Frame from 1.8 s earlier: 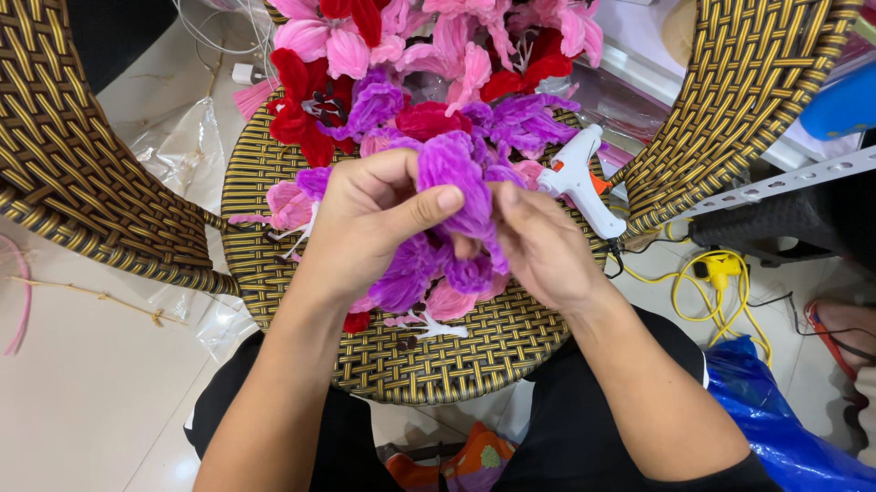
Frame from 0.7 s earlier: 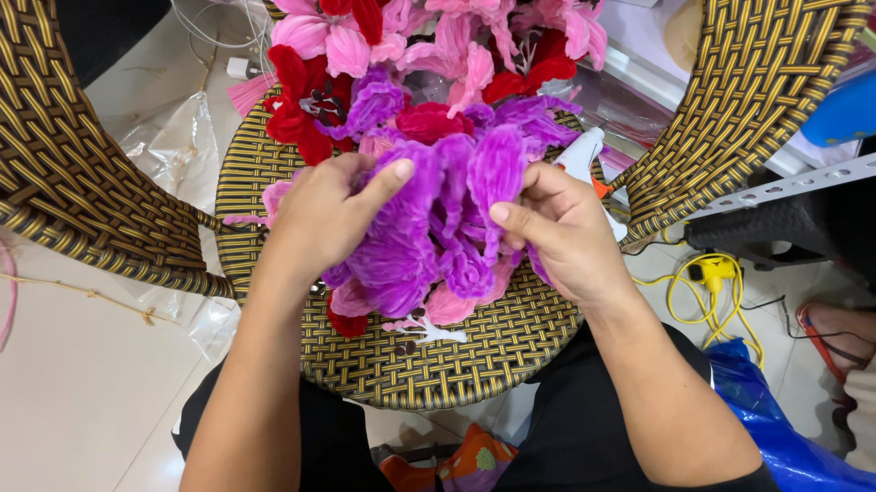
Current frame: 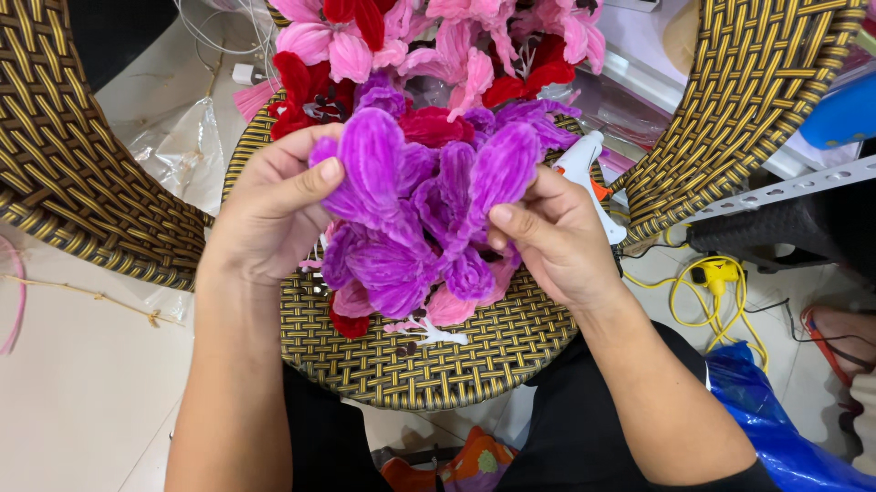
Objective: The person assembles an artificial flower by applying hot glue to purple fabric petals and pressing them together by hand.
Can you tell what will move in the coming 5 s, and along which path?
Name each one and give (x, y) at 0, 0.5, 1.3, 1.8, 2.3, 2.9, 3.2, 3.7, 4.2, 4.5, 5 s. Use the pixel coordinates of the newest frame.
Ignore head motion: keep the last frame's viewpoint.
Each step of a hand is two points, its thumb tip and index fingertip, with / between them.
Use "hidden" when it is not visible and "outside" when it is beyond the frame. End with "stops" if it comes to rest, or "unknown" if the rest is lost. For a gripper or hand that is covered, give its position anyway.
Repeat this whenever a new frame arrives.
single purple fabric petal: (502, 171) (495, 158) (485, 164) (486, 162) (480, 159) (478, 161) (478, 161) (487, 154) (564, 117) (583, 110) (526, 131)
purple two-petal flower piece: (364, 171) (415, 181) (413, 177) (415, 177) (413, 177) (412, 173) (410, 170) (414, 165) (482, 125) (499, 114) (437, 137)
left hand: (341, 172)/(363, 136) (399, 189)/(416, 156) (406, 195)/(376, 176) (412, 199)/(375, 178) (412, 201)/(372, 181) (414, 192)/(375, 177) (417, 185)/(376, 177) (417, 173)/(389, 150) (346, 157)/(326, 140) (359, 137)/(373, 166) (476, 199)/(467, 190)
right hand: (493, 212)/(490, 192) (494, 203)/(488, 178) (483, 212)/(478, 184) (486, 214)/(481, 185) (478, 212)/(469, 181) (462, 219)/(489, 249) (458, 219)/(475, 251) (457, 218)/(458, 236) (519, 175)/(521, 204) (546, 172)/(531, 193) (490, 191)/(475, 201)

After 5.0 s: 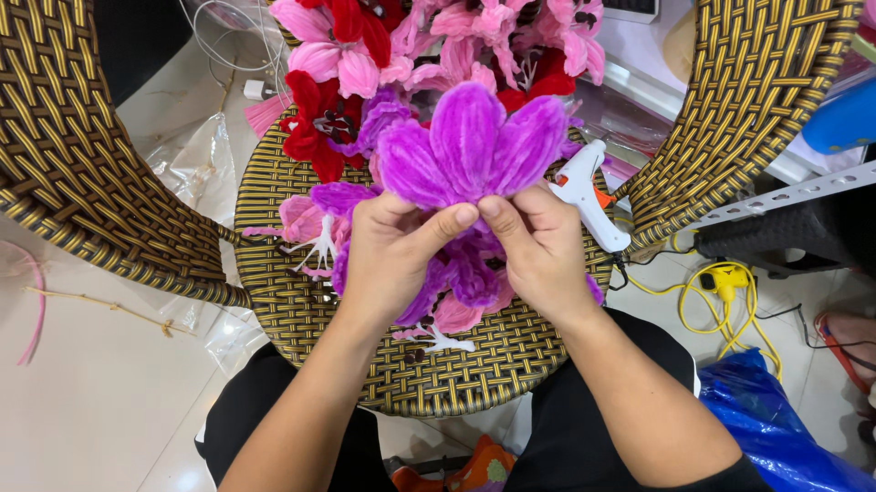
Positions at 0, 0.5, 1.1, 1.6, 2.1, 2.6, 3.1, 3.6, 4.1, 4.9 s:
single purple fabric petal: (528, 144) (540, 153) (529, 166) (511, 156) (387, 97) (539, 133) (531, 170) (517, 207) hidden hidden
purple two-petal flower piece: (443, 150) (459, 151) (447, 150) (431, 143) (309, 107) (470, 142) (474, 177) (463, 191) stops
purple three-petal flower piece: (422, 291) (422, 291) (422, 291) (422, 291) (422, 291) (422, 291) (422, 291) (405, 273) (379, 306) (401, 287)
left hand: (481, 210)/(472, 201) (483, 219)/(476, 198) (462, 212)/(456, 194) (446, 198)/(450, 206) (343, 152)/(357, 172) (466, 211)/(445, 181) (292, 151)/(329, 189) (396, 300)/(408, 261) (359, 331)/(369, 333) (407, 260)/(418, 209)
right hand: (495, 202)/(481, 211) (490, 207)/(497, 182) (469, 216)/(480, 195) (477, 198)/(478, 216) (573, 134)/(563, 192) (550, 152)/(543, 147) (535, 178)/(554, 134) (535, 173)/(541, 207) (461, 260)/(449, 252) (464, 223)/(452, 200)

